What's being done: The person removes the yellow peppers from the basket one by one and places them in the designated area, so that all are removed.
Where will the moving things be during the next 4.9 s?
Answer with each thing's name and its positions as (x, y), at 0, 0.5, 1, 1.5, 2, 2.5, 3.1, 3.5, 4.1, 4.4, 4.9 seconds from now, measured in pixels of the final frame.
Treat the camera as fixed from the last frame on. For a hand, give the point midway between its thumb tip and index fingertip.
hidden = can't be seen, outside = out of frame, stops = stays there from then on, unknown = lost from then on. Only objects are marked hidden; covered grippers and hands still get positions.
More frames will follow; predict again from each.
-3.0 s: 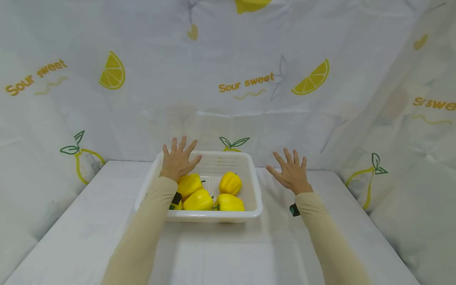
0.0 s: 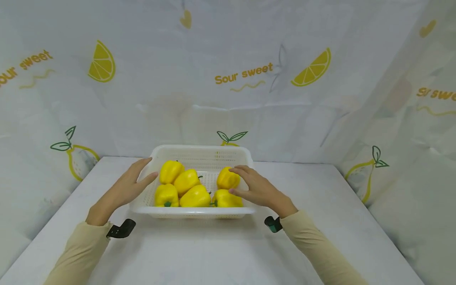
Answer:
yellow bell pepper: (228, 200) (228, 200) (228, 200) (228, 200) (225, 198) (226, 192) (226, 187) (226, 184) (233, 174) (238, 169) (245, 162)
left hand: (158, 166) (155, 176) (152, 178) (150, 178) unknown
right hand: (235, 181) (229, 189) (227, 195) (226, 198) (225, 198) (225, 193) (225, 189) (225, 185) (233, 174) (238, 168) (246, 160)

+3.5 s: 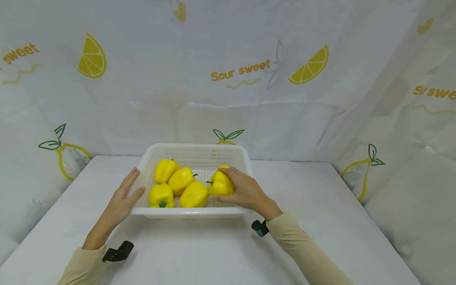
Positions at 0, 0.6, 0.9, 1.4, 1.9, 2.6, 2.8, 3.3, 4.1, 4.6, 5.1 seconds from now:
yellow bell pepper: (222, 184) (230, 174) (235, 168) (242, 161) (247, 158) (254, 158) (258, 158) (263, 158) (268, 160) (268, 164) (269, 168)
right hand: (222, 185) (230, 173) (235, 167) (243, 159) (251, 155) (258, 152) (261, 152) (266, 152) (273, 154) (271, 156) (273, 160)

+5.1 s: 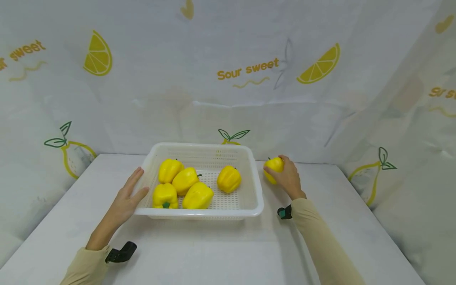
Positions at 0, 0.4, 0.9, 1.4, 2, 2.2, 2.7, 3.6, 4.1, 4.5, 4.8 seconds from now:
left hand: (150, 178) (150, 178) (150, 179) (150, 178) (149, 178) (150, 179) (150, 179) (152, 190) stops
right hand: (279, 162) (278, 164) (279, 166) (279, 166) (279, 165) (281, 164) (275, 159) (256, 162) (239, 173) (234, 175) (232, 177)

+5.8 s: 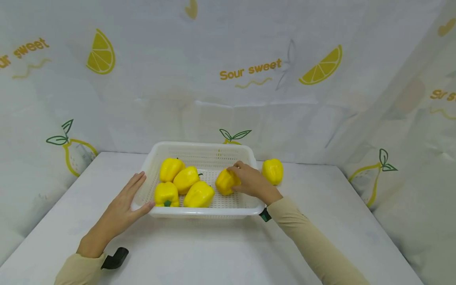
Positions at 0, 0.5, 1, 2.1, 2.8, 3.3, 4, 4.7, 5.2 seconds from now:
right hand: (234, 181) (234, 184) (232, 184) (230, 186) (230, 187) (229, 188) (230, 190) (232, 183) (230, 178)

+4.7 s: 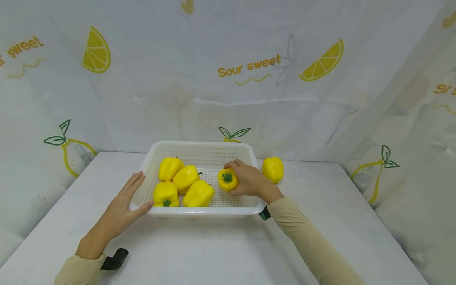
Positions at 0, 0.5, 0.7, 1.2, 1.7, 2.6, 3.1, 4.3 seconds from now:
yellow bell pepper: (229, 180) (227, 176) (228, 174) (232, 167) (241, 164) (259, 163) (270, 162) (291, 163)
right hand: (232, 182) (230, 177) (230, 174) (235, 166) (245, 164) (263, 162) (273, 160) (297, 161)

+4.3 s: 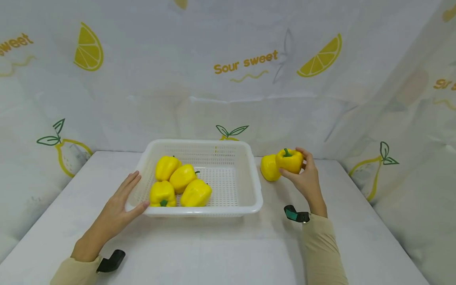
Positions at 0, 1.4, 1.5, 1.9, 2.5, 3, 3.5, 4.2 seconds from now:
yellow bell pepper: (289, 162) (299, 168) (299, 168) (298, 170) (291, 169) stops
right hand: (295, 159) (306, 166) (307, 166) (307, 169) (303, 171) (304, 174) (300, 172) (299, 172)

